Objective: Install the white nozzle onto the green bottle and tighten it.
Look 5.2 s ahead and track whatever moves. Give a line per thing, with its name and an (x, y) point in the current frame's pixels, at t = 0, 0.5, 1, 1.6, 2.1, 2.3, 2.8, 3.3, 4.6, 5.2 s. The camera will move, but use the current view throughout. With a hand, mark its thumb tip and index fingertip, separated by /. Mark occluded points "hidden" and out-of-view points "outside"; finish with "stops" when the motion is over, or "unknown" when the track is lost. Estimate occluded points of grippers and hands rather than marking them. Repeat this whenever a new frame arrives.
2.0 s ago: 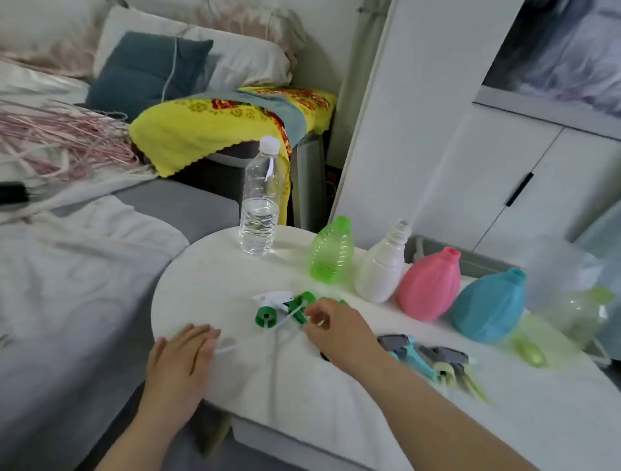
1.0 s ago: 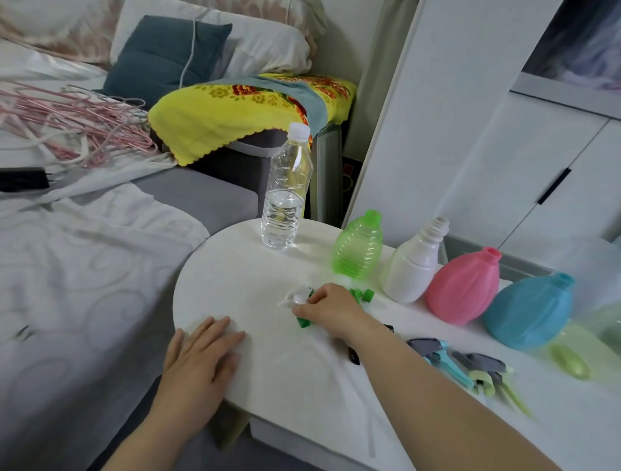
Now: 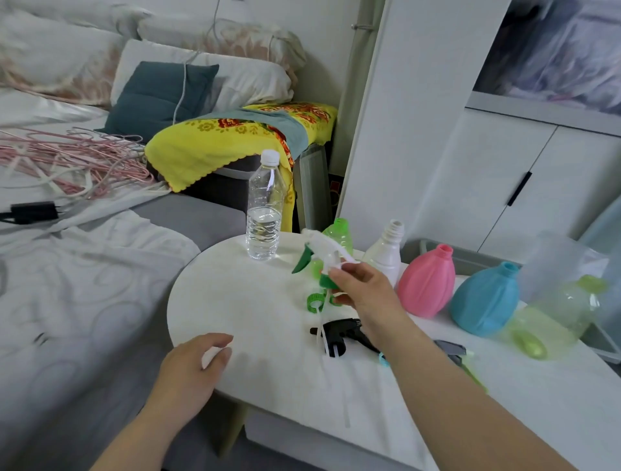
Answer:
white spray nozzle with green trigger: (323, 253) (432, 230) (455, 226) (516, 174) (384, 223) (379, 220) (395, 241) (394, 226) (354, 236) (312, 255)
green ribbed bottle: (337, 236) (337, 236) (340, 242) (343, 300) (366, 316) (363, 314) (363, 311) (360, 304) (321, 298) (294, 313)
left hand: (227, 346)/(237, 338) (320, 273)/(301, 244) (354, 257)/(320, 218) (362, 326)/(341, 272) (391, 342)/(365, 278) (387, 336)/(366, 278) (392, 335)/(369, 278) (387, 328)/(364, 271) (352, 320)/(320, 277) (307, 334)/(299, 282)
right hand: (324, 270)/(330, 269) (423, 247)/(420, 240) (449, 251)/(437, 240) (509, 192)/(491, 188) (375, 251)/(373, 243) (383, 254)/(364, 245) (354, 263)/(360, 249) (380, 254)/(360, 241) (325, 267)/(332, 261) (294, 290)/(291, 275)

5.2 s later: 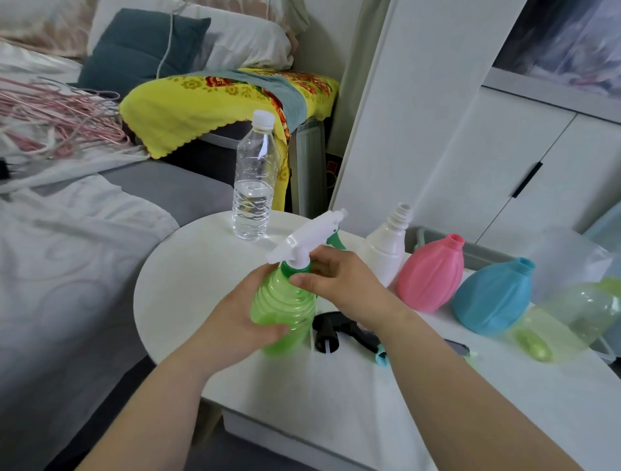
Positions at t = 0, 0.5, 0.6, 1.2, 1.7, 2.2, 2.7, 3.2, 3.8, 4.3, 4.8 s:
white spray nozzle with green trigger: (309, 238) (323, 238) (328, 239) (339, 246) (329, 244) (328, 238) (330, 241) (330, 238) (333, 239) (337, 240) (372, 223)
green ribbed bottle: (283, 307) (297, 308) (299, 308) (302, 303) (299, 299) (301, 299) (305, 299) (309, 299) (310, 306) (314, 306) (328, 301)
left hand: (297, 330)/(291, 269) (313, 342)/(298, 269) (316, 340)/(304, 278) (317, 336)/(296, 269) (332, 334)/(298, 284) (326, 329)/(281, 265) (337, 325)/(305, 283) (336, 327)/(299, 275) (318, 335)/(303, 272) (326, 335)/(306, 284) (339, 358)/(316, 288)
right hand: (284, 278)/(281, 260) (294, 274)/(298, 264) (292, 272)/(305, 259) (298, 265)/(303, 261) (295, 270)/(298, 267) (297, 265)/(301, 252) (296, 265)/(319, 256) (304, 264)/(327, 246) (307, 276)/(310, 250) (310, 272)/(313, 255) (327, 255)/(325, 256)

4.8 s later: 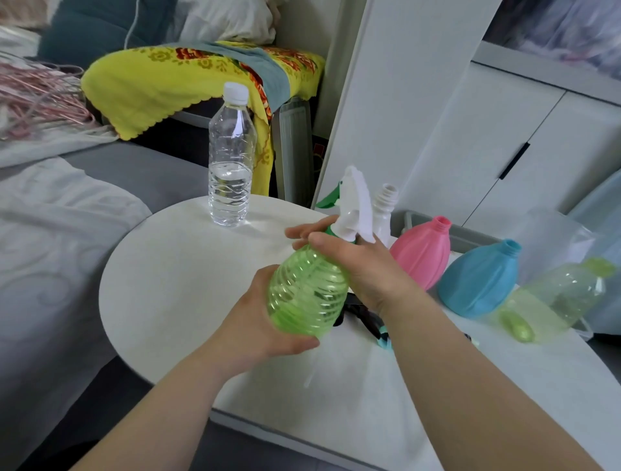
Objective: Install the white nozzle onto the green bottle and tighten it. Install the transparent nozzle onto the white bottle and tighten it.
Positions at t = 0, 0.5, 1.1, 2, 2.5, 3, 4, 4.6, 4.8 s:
white spray nozzle with green trigger: (352, 205) (345, 199) (340, 142) (322, 159) stops
green ribbed bottle: (308, 290) (299, 281) (316, 209) (306, 218) stops
transparent spray nozzle with green trigger: hidden hidden (302, 258) (302, 258) (302, 258) (295, 261) (421, 224) (530, 244) (536, 250)
white plastic bottle: (382, 214) (382, 214) (382, 214) (382, 214) (382, 214) (382, 214) (382, 214) (393, 236) (390, 236)
left hand: (319, 350)/(296, 276) (315, 327)/(279, 262) (272, 293)/(265, 265) (276, 294)/(269, 264) (277, 293)/(270, 265) (262, 289)/(264, 264) (278, 291)/(295, 274) (387, 248)/(349, 191) (384, 258)/(352, 202)
right hand: (304, 241)/(302, 242) (304, 220)/(309, 216) (319, 160)/(332, 156) (303, 175)/(314, 171) (303, 179)/(323, 170) (287, 246)/(302, 238) (394, 247)/(389, 237) (503, 259)/(489, 247) (509, 262)/(492, 247)

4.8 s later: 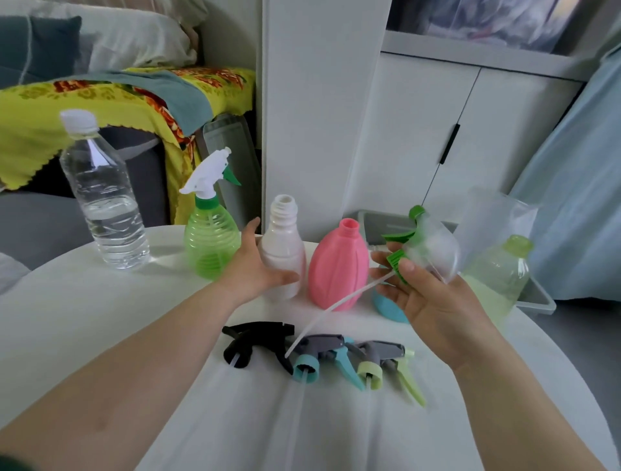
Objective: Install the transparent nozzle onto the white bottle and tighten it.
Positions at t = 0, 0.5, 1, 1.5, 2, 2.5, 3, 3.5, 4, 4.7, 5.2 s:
transparent spray nozzle with green trigger: (430, 245) (516, 187) (467, 113) (244, 186) (236, 191) (210, 178) (201, 178) (214, 188) (198, 177) (145, 181) (233, 182)
white plastic bottle: (281, 253) (235, 291) (189, 344) (215, 356) (217, 349) (206, 342) (212, 340) (208, 336) (192, 342) (196, 363) (203, 367)
left hand: (300, 274)/(259, 217) (253, 315)/(228, 252) (210, 403)/(192, 295) (229, 417)/(222, 304) (242, 398)/(217, 306) (229, 391)/(206, 287) (238, 383)/(209, 291) (236, 376)/(207, 289) (212, 389)/(199, 286) (193, 417)/(223, 300) (202, 425)/(227, 302)
right hand: (402, 264)/(385, 248) (470, 185)/(459, 178) (406, 138)/(395, 124) (233, 254)/(220, 229) (206, 245)/(225, 221) (203, 235)/(214, 224) (200, 231)/(188, 218) (223, 237)/(191, 227) (196, 246)/(192, 195) (202, 230)/(185, 235) (210, 241)/(204, 261)

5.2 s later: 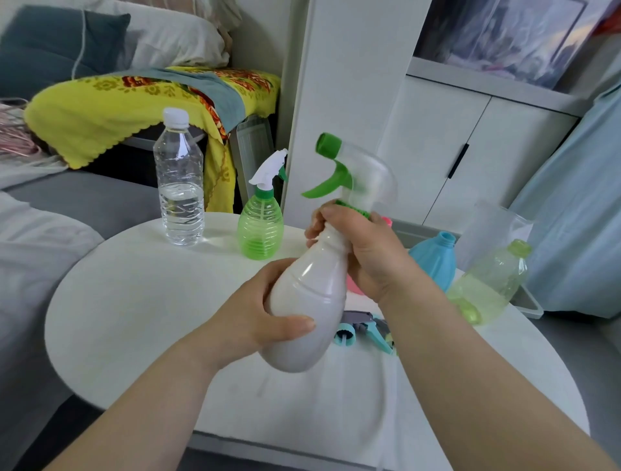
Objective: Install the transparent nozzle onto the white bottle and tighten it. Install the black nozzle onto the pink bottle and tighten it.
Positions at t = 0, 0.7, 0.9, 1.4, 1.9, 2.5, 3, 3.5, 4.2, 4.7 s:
transparent spray nozzle with green trigger: (359, 178) (338, 178) (349, 180) (357, 159) (333, 171) (324, 170) stops
white plastic bottle: (307, 304) (303, 292) (307, 292) (318, 265) (311, 238) stops
black spray nozzle: (291, 306) (291, 306) (291, 306) (291, 306) (291, 306) (291, 306) (291, 306) (282, 310) (295, 298) (423, 260)
left hand: (316, 336)/(313, 265) (319, 334)/(301, 266) (320, 334)/(304, 265) (305, 290)/(292, 245) (266, 305)/(264, 278) (270, 307)/(268, 277) (263, 302)/(262, 275) (242, 298)/(244, 282) (246, 296)/(247, 280) (288, 314)/(298, 306)
right hand: (315, 217)/(318, 230) (301, 215)/(296, 219) (310, 213)/(302, 218) (324, 191)/(326, 197) (308, 185)/(322, 188) (299, 201)/(316, 194) (304, 207)/(327, 200) (279, 286)/(299, 294) (284, 305)/(299, 316) (421, 267)/(405, 268)

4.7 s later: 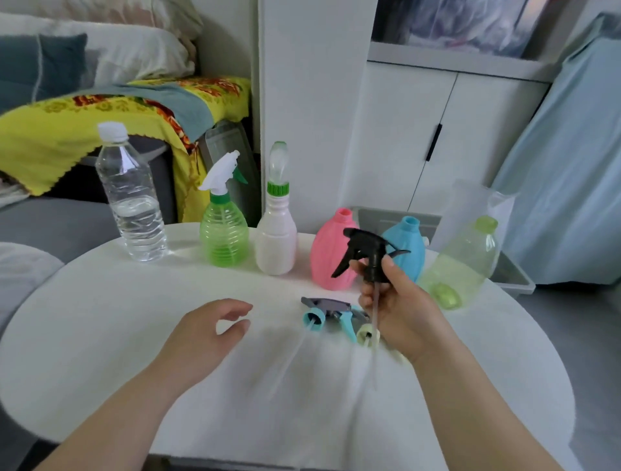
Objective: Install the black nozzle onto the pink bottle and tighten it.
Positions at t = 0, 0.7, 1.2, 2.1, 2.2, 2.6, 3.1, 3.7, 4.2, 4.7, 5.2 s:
black spray nozzle: (367, 250) (484, 269) (489, 264) (518, 203) (504, 197) (380, 239) (353, 257) (358, 264) (359, 275) (333, 270) (343, 259)
pink plastic bottle: (333, 252) (339, 250) (341, 252) (326, 315) (330, 315) (347, 330) (334, 334) stops
left hand: (247, 320)/(256, 310) (358, 263)/(318, 217) (359, 261)/(320, 216) (349, 353)/(333, 269) (354, 353)/(336, 269) (373, 362)/(351, 284) (358, 363)/(340, 286) (355, 368)/(341, 286) (349, 373)/(328, 294) stops
right hand: (376, 257)/(358, 259) (475, 293)/(464, 282) (482, 286)/(471, 275) (495, 214)/(485, 209) (483, 212)/(468, 208) (359, 268)/(362, 261) (321, 290)/(341, 271) (315, 298)/(330, 284) (321, 302)/(326, 275) (321, 302)/(345, 285) (321, 299)/(346, 278)

